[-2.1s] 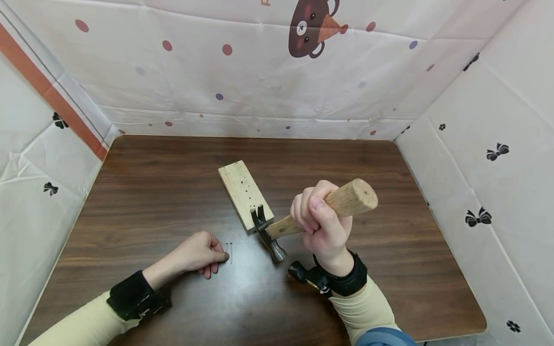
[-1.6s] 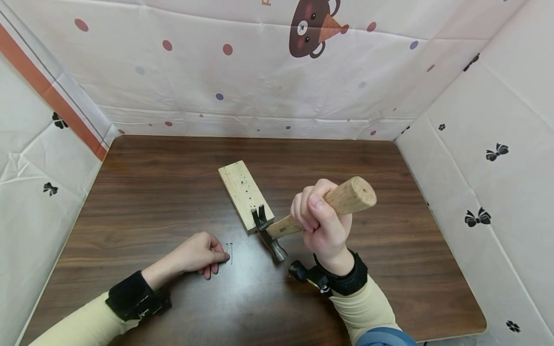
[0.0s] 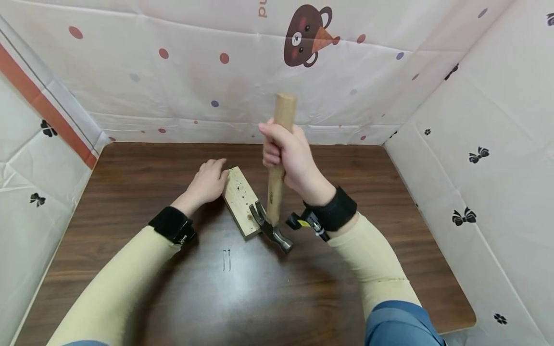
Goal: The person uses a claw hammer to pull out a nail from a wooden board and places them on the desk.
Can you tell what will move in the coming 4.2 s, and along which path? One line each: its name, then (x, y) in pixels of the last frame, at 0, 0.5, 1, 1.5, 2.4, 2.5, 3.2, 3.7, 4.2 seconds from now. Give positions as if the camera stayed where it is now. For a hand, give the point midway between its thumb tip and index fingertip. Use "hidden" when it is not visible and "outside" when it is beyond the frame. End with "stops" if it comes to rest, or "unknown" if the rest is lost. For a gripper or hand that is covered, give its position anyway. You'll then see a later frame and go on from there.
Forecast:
claw hammer with wooden handle: (277, 178) (249, 157) (240, 154) (235, 152) (241, 148) (241, 148) (243, 153) (271, 178) (284, 194)
left hand: (226, 163) (233, 165) (236, 169) stops
right hand: (267, 132) (231, 108) (221, 107) (213, 102) (224, 96) (224, 97) (226, 104) (280, 147) (301, 177)

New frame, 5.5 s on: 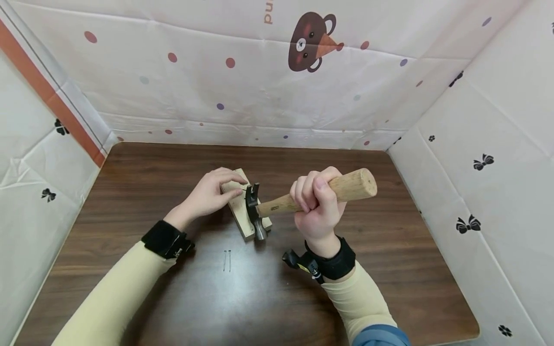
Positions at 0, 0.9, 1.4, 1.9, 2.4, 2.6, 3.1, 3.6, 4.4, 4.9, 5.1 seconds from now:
claw hammer with wooden handle: (296, 200) (296, 214) (301, 213) (299, 217) (304, 214) (305, 214) (305, 213) (310, 211) (293, 195) (284, 195) (265, 192)
thin metal nail: hidden (248, 202) (232, 235) (218, 264) stops
left hand: (244, 187) (246, 194) (222, 221) (215, 267) (215, 264) (215, 265) (213, 265) (215, 254) (302, 199) (298, 202) (282, 196)
right hand: (318, 187) (316, 202) (321, 200) (317, 203) (321, 202) (322, 201) (321, 201) (329, 180) (296, 142) (279, 158) (287, 147)

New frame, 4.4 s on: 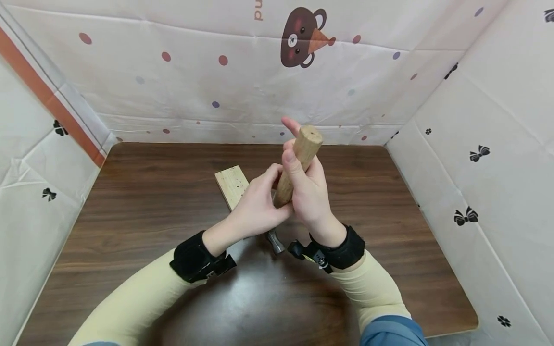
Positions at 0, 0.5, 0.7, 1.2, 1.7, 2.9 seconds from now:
claw hammer with wooden handle: (285, 188) (276, 189) (258, 186) (174, 180) (156, 185) (162, 198)
left hand: (296, 193) (291, 196) (275, 190) (188, 171) (164, 174) (168, 188)
right hand: (284, 134) (268, 151) (274, 139) (270, 170) (270, 171) (257, 190)

